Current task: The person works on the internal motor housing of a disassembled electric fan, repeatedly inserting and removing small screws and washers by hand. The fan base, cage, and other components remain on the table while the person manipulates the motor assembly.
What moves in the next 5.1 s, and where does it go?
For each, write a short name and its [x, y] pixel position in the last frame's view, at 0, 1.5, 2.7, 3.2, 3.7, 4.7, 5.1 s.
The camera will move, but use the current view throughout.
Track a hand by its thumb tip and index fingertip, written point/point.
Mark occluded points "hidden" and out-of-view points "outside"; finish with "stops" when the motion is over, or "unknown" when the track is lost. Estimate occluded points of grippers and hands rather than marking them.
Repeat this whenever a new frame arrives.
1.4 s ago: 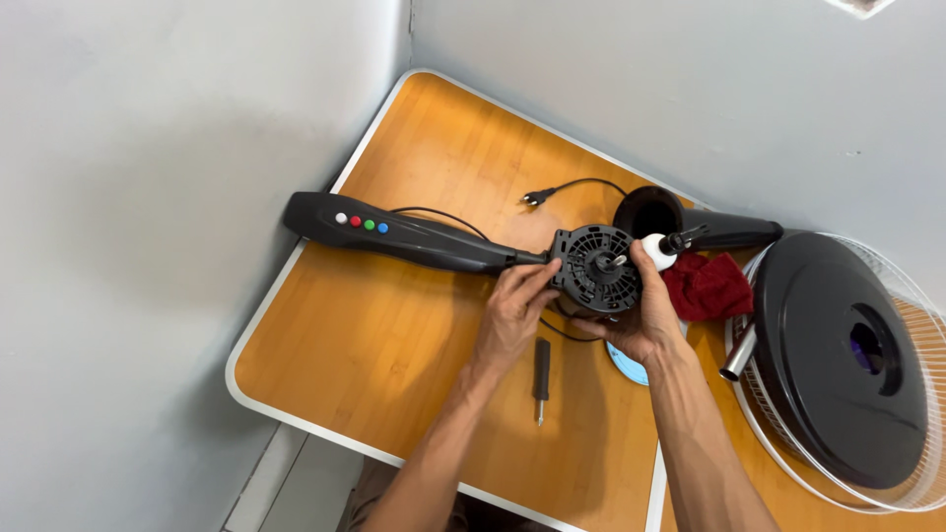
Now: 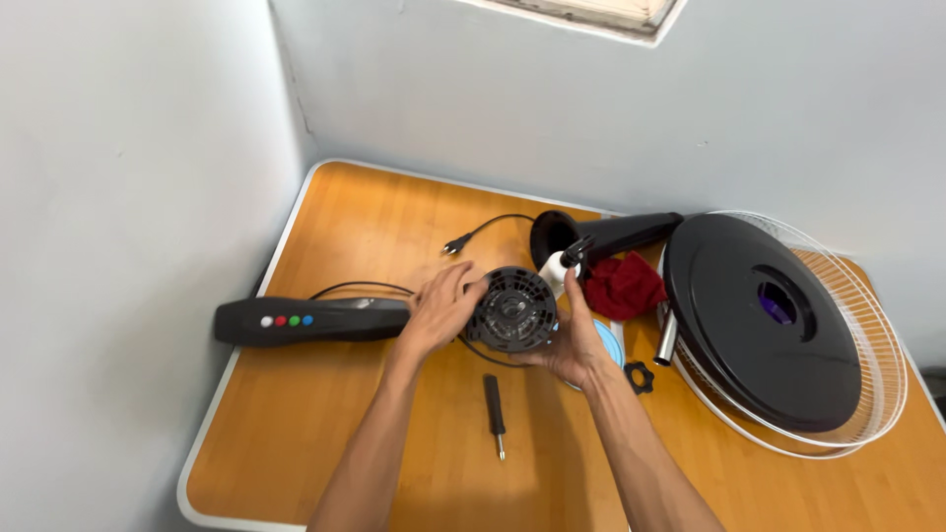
left hand: [494, 287]/[471, 265] [485, 299]/[473, 285] [516, 246]/[505, 251] [543, 260]/[530, 272] [544, 270]/[532, 271] [519, 335]/[509, 276] [514, 373]/[511, 282]
right hand: [574, 271]/[527, 297] [526, 324]/[541, 299] [516, 334]/[542, 301] [561, 290]/[544, 295] [558, 285]/[544, 289] [554, 293]/[550, 294] [520, 312]/[521, 300]

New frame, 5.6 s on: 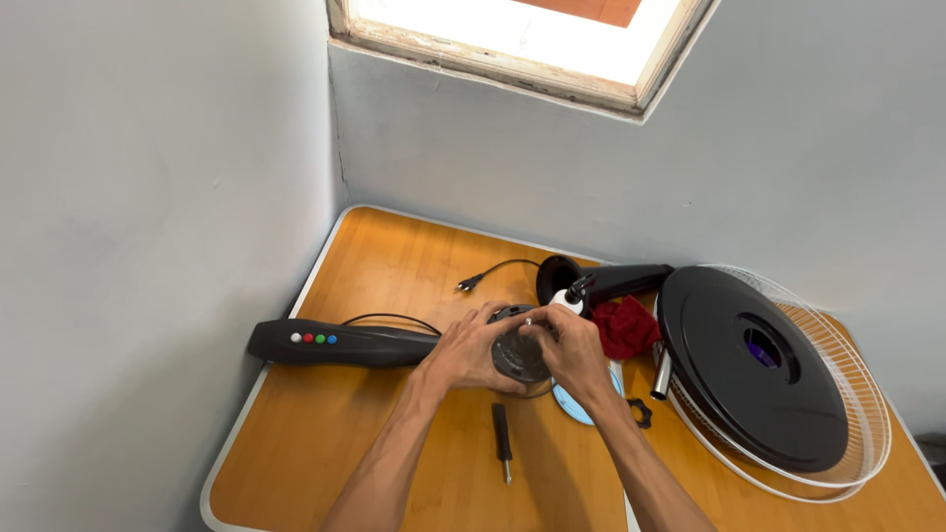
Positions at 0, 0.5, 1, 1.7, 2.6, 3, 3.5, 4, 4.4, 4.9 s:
black fan motor housing with push-button column: [402, 347] [399, 362] [399, 366] [414, 350] [417, 345] [415, 346] [419, 345] [420, 338] stops
left hand: [517, 394]/[525, 316] [515, 400]/[528, 316] [524, 335]/[525, 314] [532, 325]/[533, 312] [536, 327]/[545, 316] [531, 329]/[544, 317] [524, 320]/[537, 309] [525, 316]/[533, 308] stops
right hand: [528, 327]/[531, 318] [536, 325]/[536, 315] [535, 323]/[533, 313] [539, 392]/[564, 285] [547, 378]/[541, 294] [549, 381]/[544, 296] [562, 365]/[562, 297] [615, 351]/[609, 342] [605, 355]/[599, 346] [594, 361]/[592, 356]

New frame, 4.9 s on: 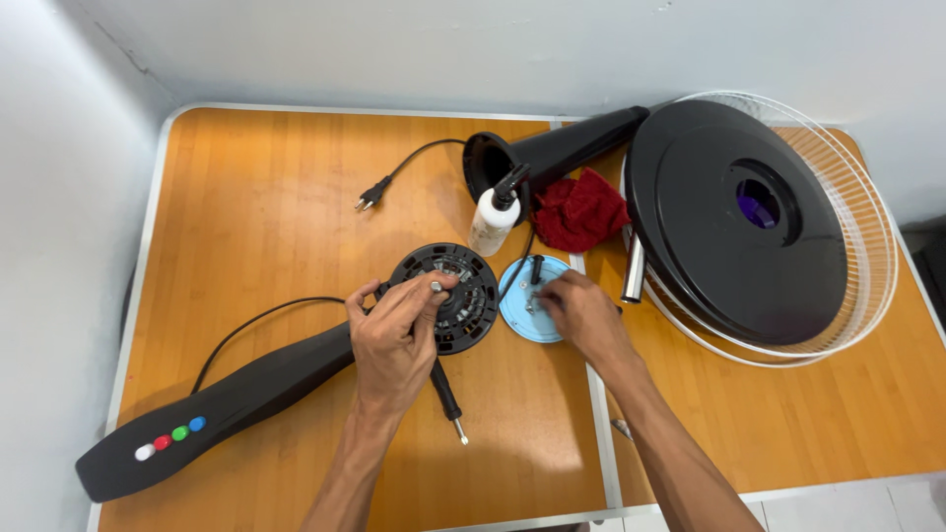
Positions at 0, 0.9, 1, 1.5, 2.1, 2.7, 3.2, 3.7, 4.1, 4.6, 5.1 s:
small metal screw: hidden hidden hidden hidden hidden hidden [499, 275] [478, 272] stops
right hand: [546, 303]/[544, 295] [546, 301]/[534, 288] [546, 300]/[536, 287] [539, 307]/[526, 296] [523, 310]/[513, 293] [536, 333]/[531, 320] [508, 282]/[497, 269] [485, 278]/[478, 266] [484, 282]/[480, 271] [501, 281]/[492, 269] [500, 278]/[492, 268]

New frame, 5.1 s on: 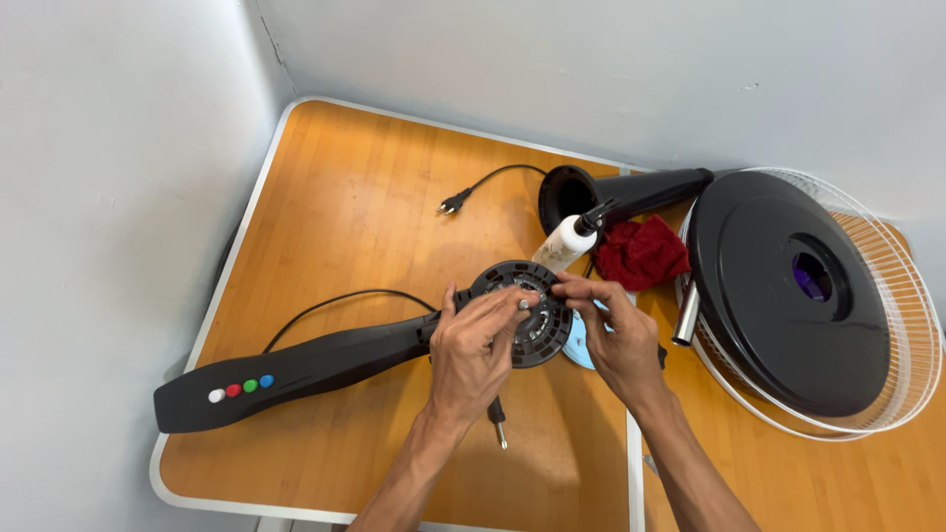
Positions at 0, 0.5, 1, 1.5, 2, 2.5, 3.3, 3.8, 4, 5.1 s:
small metal screw: [553, 291] [546, 307] [549, 305] [546, 304] [542, 309] hidden hidden [547, 307] stops
right hand: [574, 296]/[569, 285] [556, 317]/[558, 303] [560, 316]/[560, 305] [569, 311]/[554, 297] [552, 309]/[550, 299] [548, 305]/[553, 298] [560, 316]/[562, 303] [560, 311]/[554, 300] [561, 315]/[552, 303] [573, 337]/[554, 317]

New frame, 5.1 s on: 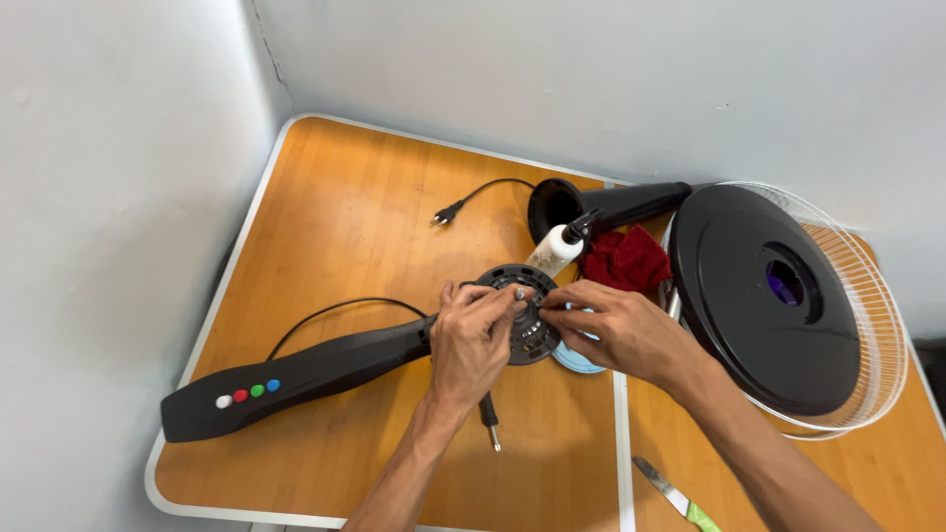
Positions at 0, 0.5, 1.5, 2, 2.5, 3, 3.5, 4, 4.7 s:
small metal screw: [538, 310] [544, 312] [537, 301] [535, 295] [535, 296] [538, 293] [537, 292] [531, 295] [528, 292]
right hand: [563, 336]/[545, 316] [555, 330]/[556, 313] [548, 311]/[548, 294] [541, 305]/[543, 291] [540, 305]/[548, 291] [540, 303]/[550, 289] [547, 307]/[547, 292] [541, 309]/[543, 288] [501, 421]/[501, 369]

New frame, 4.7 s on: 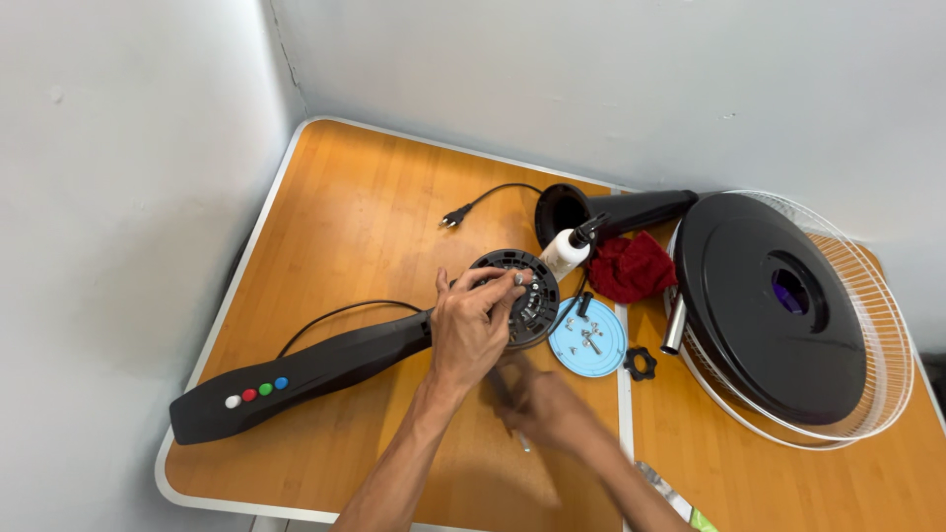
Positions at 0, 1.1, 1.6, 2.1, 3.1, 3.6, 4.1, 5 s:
black-handled screwdriver: [506, 399] hidden [553, 256] [547, 260] [545, 260] [548, 269] [553, 261] [550, 258]

